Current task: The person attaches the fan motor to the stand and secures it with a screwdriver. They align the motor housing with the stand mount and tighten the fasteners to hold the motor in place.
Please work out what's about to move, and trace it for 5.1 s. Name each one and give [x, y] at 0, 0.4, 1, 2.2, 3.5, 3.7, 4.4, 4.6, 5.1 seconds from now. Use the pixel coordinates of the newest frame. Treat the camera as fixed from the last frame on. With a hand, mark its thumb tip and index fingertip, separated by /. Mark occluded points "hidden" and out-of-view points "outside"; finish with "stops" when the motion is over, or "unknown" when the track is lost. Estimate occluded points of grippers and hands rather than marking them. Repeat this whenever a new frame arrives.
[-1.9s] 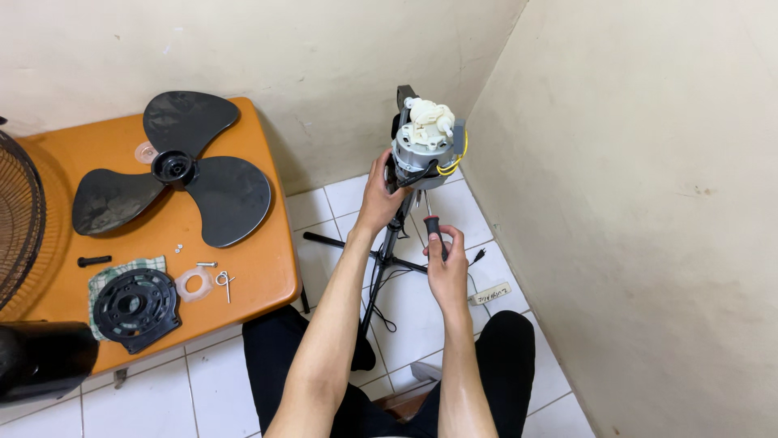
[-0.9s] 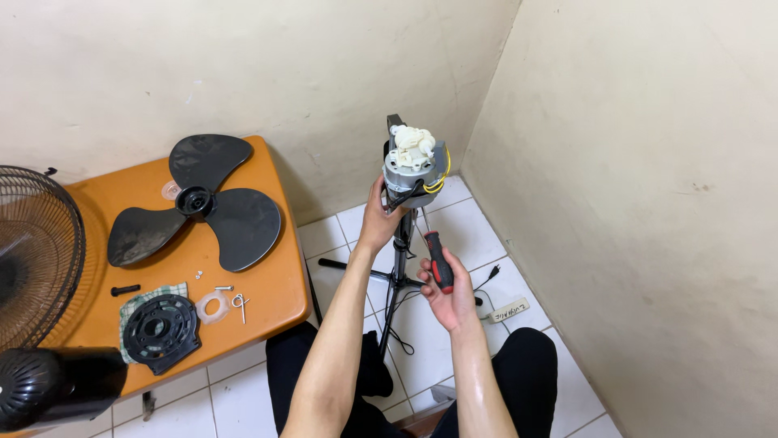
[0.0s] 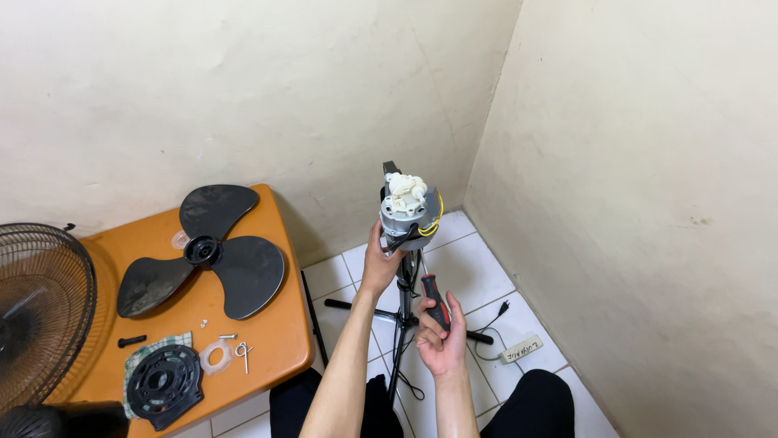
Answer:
right hand: [448, 292]/[427, 292] [447, 293]/[433, 281] [425, 301]/[430, 293] [434, 298]/[428, 294] [432, 305]/[424, 295] [424, 307]/[431, 290] [427, 305]/[425, 295] stops

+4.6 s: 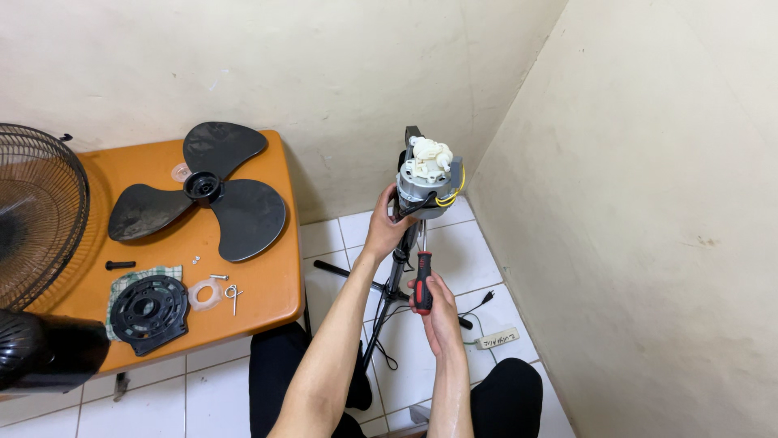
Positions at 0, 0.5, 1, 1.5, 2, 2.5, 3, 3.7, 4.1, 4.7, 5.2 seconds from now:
red and black screwdriver: [424, 263] [424, 264] [439, 259] [440, 257] [431, 262] [428, 262] [429, 262] [433, 262] [433, 262] [440, 262] [432, 257]
left hand: [419, 215]/[399, 183] [418, 216]/[398, 182] [417, 215]/[397, 182] [417, 213]/[397, 182] [417, 215]/[396, 184] [417, 215]/[396, 184] [416, 215]/[395, 185] [424, 236]/[392, 187] [406, 268]/[396, 249] [413, 285]/[404, 262] [431, 225]/[413, 178]
right hand: [430, 278]/[421, 268] [432, 279]/[426, 264] [456, 269]/[443, 260] [443, 267]/[448, 261] [431, 275]/[434, 265] [434, 276]/[433, 262] [430, 280]/[432, 270] [439, 280]/[435, 266] [446, 280]/[436, 266] [451, 280]/[447, 268] [445, 279]/[434, 269]

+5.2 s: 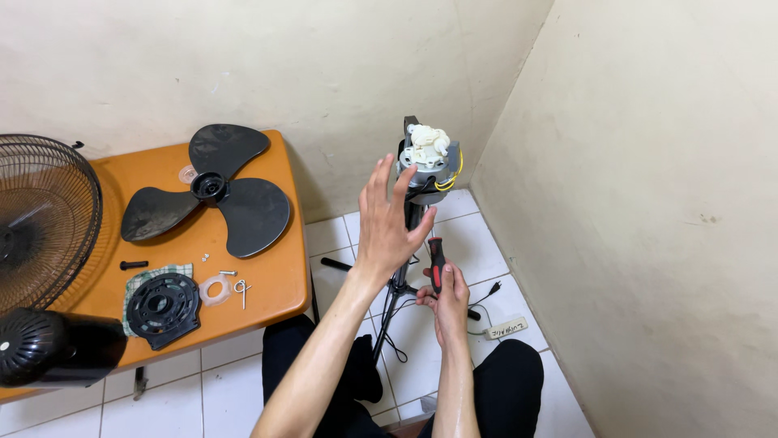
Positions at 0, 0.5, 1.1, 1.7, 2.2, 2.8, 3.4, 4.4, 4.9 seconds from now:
left hand: [431, 212]/[411, 166] [460, 170]/[452, 133] [458, 170]/[450, 138] stops

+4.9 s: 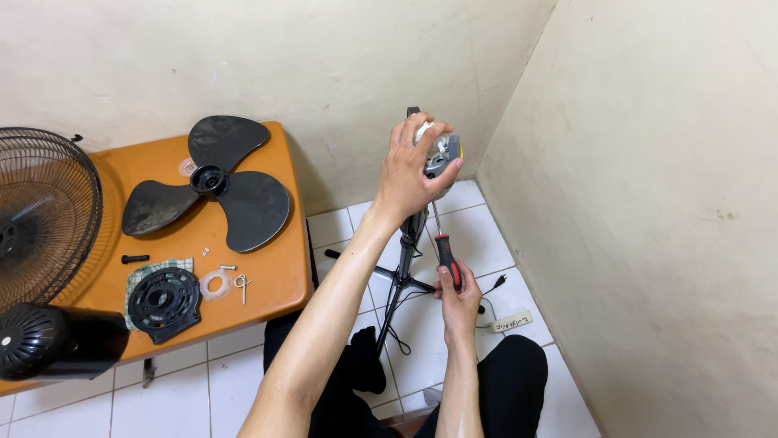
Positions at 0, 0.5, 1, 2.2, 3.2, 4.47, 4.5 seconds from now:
red and black screwdriver: [442, 245] [442, 244] [440, 243] [444, 247] [447, 250] [482, 253] [484, 253]
right hand: [443, 268]/[449, 259] [445, 267]/[451, 258] [446, 265]/[445, 258] [446, 269]/[451, 262] [457, 271]/[456, 264] [500, 282]/[492, 269] [501, 282]/[494, 269]

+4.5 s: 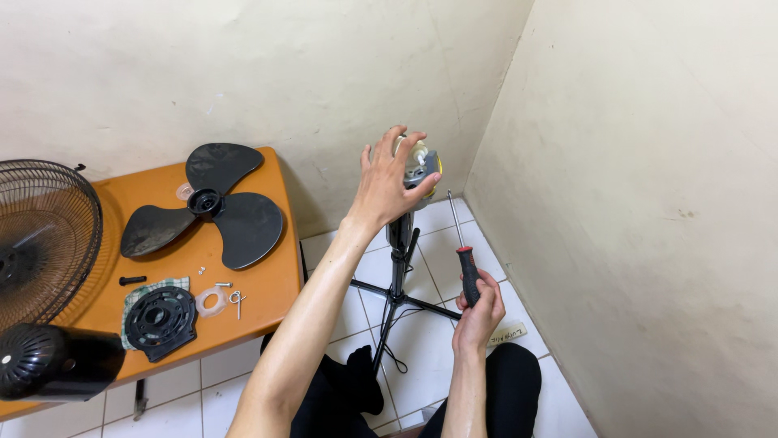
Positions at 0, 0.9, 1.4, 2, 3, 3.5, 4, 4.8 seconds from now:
red and black screwdriver: [466, 255] [458, 264] [481, 251] [448, 247] [349, 239] [283, 250] [282, 257] [397, 246]
small silver screw: [450, 192] [426, 199] hidden hidden [314, 256] hidden hidden [267, 272]
left hand: [437, 179]/[421, 136] [427, 208]/[429, 196] [425, 216]/[426, 206] [418, 267]/[417, 263] [306, 262]/[303, 259] [255, 281]/[250, 277] [258, 281]/[252, 274] [360, 223]/[353, 204]
right hand: [483, 282]/[476, 270] [486, 290]/[473, 275] [497, 284]/[487, 261] [424, 267]/[434, 253] [326, 258]/[329, 252] [270, 266]/[275, 265] [272, 273]/[276, 271] [393, 256]/[386, 250]

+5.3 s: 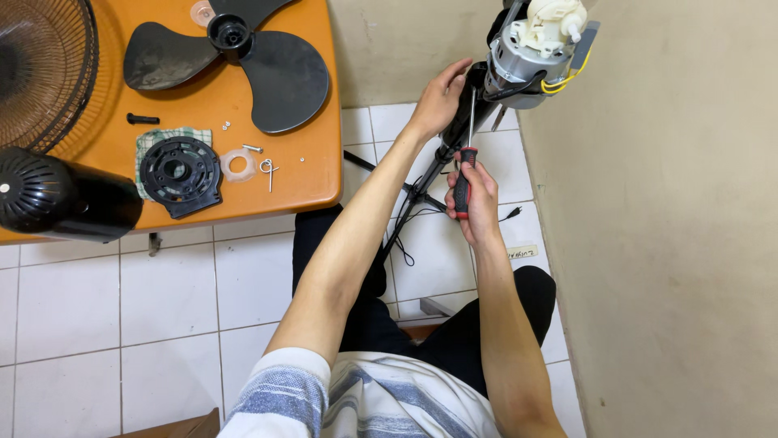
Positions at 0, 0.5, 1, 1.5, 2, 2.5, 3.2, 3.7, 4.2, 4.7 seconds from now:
left hand: [459, 76]/[468, 61] [457, 80]/[474, 64] [452, 85]/[473, 62] [469, 84]/[474, 59] [472, 87]/[476, 59] [475, 87]/[473, 60] [465, 77]/[469, 59] [436, 150]/[439, 133] [460, 178]/[464, 164] [465, 192]/[461, 176]
right hand: [467, 163]/[454, 155] [477, 156]/[456, 148] [480, 153]/[459, 148] [480, 151]/[460, 147] [471, 153]/[464, 150] [490, 161]/[465, 147] [483, 162]/[469, 155] [493, 176]/[468, 154] [482, 176]/[470, 157] [485, 194]/[470, 177]

